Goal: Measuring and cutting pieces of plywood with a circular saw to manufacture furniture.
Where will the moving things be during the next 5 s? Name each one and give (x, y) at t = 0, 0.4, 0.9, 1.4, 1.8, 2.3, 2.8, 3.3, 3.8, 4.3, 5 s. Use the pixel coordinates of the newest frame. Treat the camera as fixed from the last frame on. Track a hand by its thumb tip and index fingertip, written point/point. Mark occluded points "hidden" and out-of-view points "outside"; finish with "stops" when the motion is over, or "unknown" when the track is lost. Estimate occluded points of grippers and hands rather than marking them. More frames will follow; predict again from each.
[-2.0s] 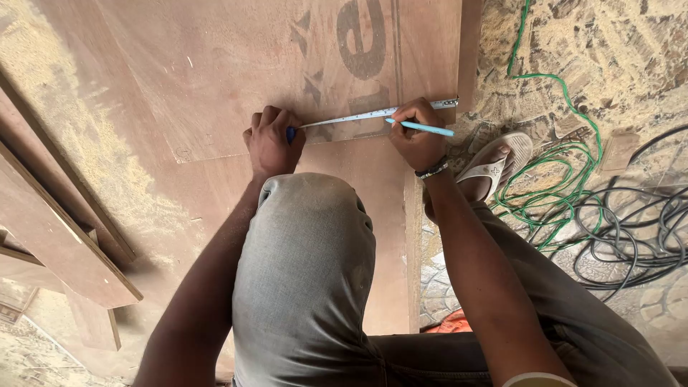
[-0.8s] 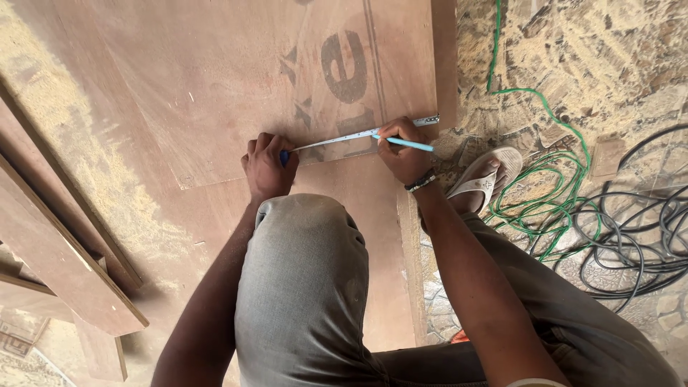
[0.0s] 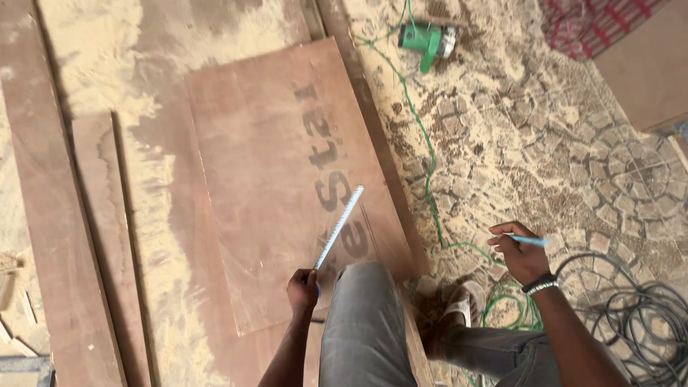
blue tape measure: (312, 277) (298, 247) (304, 240) (347, 232) (373, 226) (369, 228) (370, 229) (332, 119) (299, 88) (278, 89) (277, 99)
light blue pen: (523, 240) (437, 277) (448, 296) (451, 278) (436, 270) (456, 265) (454, 266) (416, 158) (400, 143) (404, 141) (355, 76)
long narrow plywood strip: (365, 108) (365, 108) (394, 155) (408, 167) (400, 169) (419, 177) (405, 164) (405, 171) (413, 132) stops
left hand: (315, 270)/(313, 272) (300, 239)/(301, 240) (308, 224)/(309, 229) (353, 224)/(351, 228) (383, 224)/(379, 226) (376, 227)/(372, 228) (377, 230)/(374, 229) (324, 127)/(328, 126) (296, 93)/(298, 96) (293, 86)/(295, 86) (295, 89)/(297, 89)
right hand: (501, 236)/(494, 231) (435, 267)/(431, 265) (434, 282)/(438, 295) (443, 271)/(462, 275) (431, 275)/(456, 255) (447, 270)/(475, 250) (444, 271)/(472, 251) (415, 155)/(417, 152) (392, 134)/(394, 140) (394, 133)/(399, 142) (346, 81)/(345, 75)

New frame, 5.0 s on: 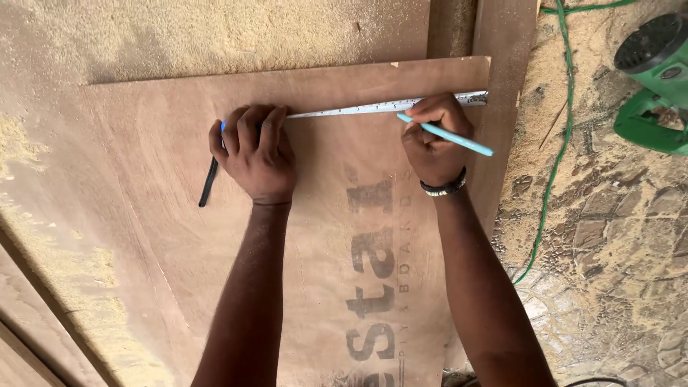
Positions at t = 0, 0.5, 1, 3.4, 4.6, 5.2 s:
blue tape measure: (228, 129) (225, 122) (223, 117) outside stops
light blue pen: (445, 134) (444, 125) (445, 120) hidden hidden hidden
plywood sheet with printed lettering: (312, 253) (312, 253) (312, 253) (322, 182) (322, 182) (311, 186)
left hand: (278, 117)/(282, 108) (276, 108)/(280, 102) (274, 104)/(278, 96) (289, 289)/(253, 286) (274, 288)/(236, 285) (349, 314)/(323, 282)
right hand: (417, 121)/(421, 119) (413, 109)/(418, 108) (415, 103)/(419, 104) outside (439, 248)/(437, 249) (447, 244)/(477, 236)

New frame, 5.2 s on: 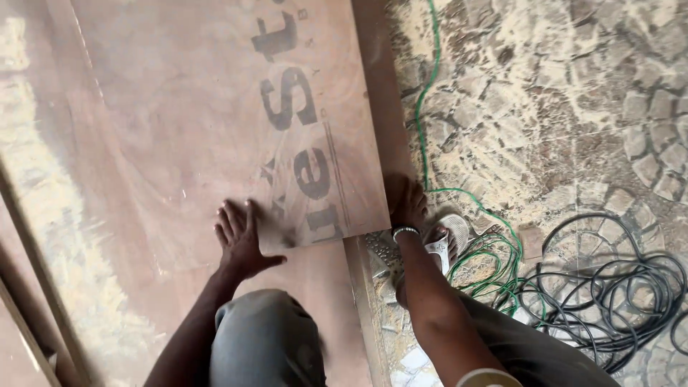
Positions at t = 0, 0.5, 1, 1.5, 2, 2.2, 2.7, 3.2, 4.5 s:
long narrow plywood strip: (380, 65) (411, 47) outside outside outside outside outside outside outside
green circular saw: outside outside outside outside outside outside outside outside (498, 129)
left hand: (285, 262)/(244, 200) (281, 255)/(245, 203) (306, 172)/(308, 172) (367, 153)/(364, 155) (361, 201)/(345, 196) (353, 199)/(308, 185) (273, 79)/(221, 70) (270, 77)/(219, 72) (265, 152)/(221, 127)
right hand: (390, 207)/(409, 178) (445, 206)/(467, 169) (438, 199)/(422, 189) (371, 203)/(375, 201) (356, 235)/(363, 225) (355, 232)/(360, 239) (417, 170)/(415, 175) outside (423, 197)/(427, 199)

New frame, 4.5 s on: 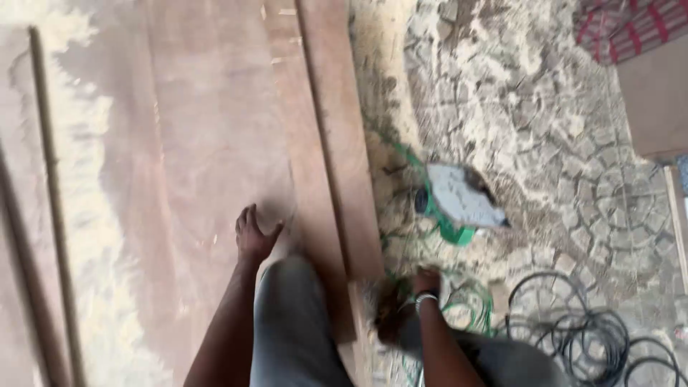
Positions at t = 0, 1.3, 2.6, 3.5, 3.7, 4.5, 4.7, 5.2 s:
long narrow plywood strip: (296, 97) (312, 208) (296, 134) (298, 134) (299, 134) (307, 163) (316, 181) (316, 181)
green circular saw: (457, 202) (457, 202) (457, 202) (457, 202) (457, 202) (457, 202) (457, 202) (474, 201)
left hand: (283, 221)/(250, 199) (285, 300)/(254, 249) (324, 182)/(281, 172) (326, 183)/(283, 176) (325, 184)/(279, 176) (317, 182)/(279, 172) (316, 185)/(278, 177) (318, 194)/(286, 184)
right hand: (417, 265)/(422, 267) (351, 299)/(349, 297) (343, 301)/(344, 297) (339, 307)/(341, 303) (340, 307)/(341, 302) (342, 317)/(345, 313) (438, 316)/(428, 312) (487, 257)/(475, 250)

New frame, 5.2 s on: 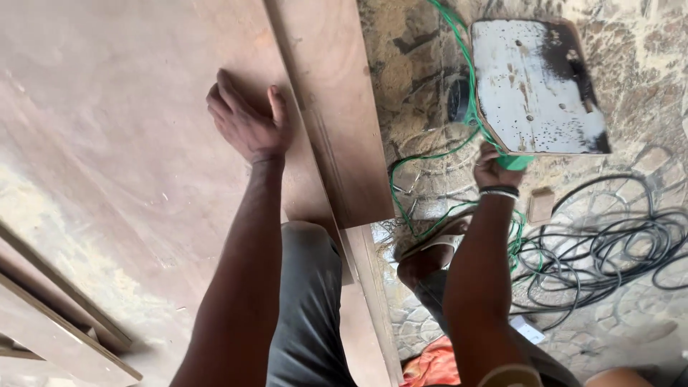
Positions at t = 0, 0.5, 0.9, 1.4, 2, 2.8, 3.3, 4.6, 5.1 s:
green circular saw: (527, 97) (545, 251) (378, 301) (389, 278) (388, 271) (406, 269) (403, 270) (418, 272) (420, 270)
left hand: (272, 84)/(217, 70) (270, 90)/(218, 77) (271, 94)/(220, 84) (272, 87)/(222, 75) (274, 87)/(224, 77) (276, 112)/(232, 92) (341, 267)/(341, 234) (355, 228)/(355, 231) (354, 233)/(361, 236)
right hand: (519, 138)/(504, 132) (676, 238)/(591, 221) (447, 300)/(420, 295) (415, 306)/(393, 300) (409, 305)/(388, 299) (412, 293)/(390, 291) (407, 285)/(385, 286) (405, 279)/(383, 282) (402, 278)/(383, 281)

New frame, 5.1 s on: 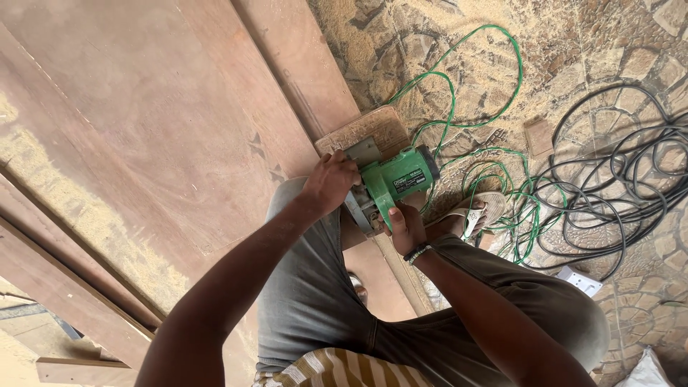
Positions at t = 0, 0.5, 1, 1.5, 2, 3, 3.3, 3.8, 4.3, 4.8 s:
green circular saw: (382, 175) (381, 171) (383, 173) (384, 169) (380, 169) (369, 151) (358, 133) (340, 109) (318, 75) (289, 44)
left hand: (348, 181)/(356, 183) (348, 180)/(355, 167) (349, 186)/(356, 171) (355, 184)/(361, 160) (247, 95)/(223, 75) (259, 103)/(237, 79) (251, 102)/(236, 79) (254, 103)/(233, 79) (249, 106)/(232, 82) (247, 113)/(229, 86)
right hand: (393, 207)/(384, 220) (393, 203)/(383, 216) (393, 204)/(383, 216) (393, 200)/(381, 213) (393, 199)/(382, 213) (386, 182)/(375, 198) (375, 163)/(362, 181) (357, 136)/(347, 158) (333, 96)/(324, 125) (305, 54)/(302, 90)

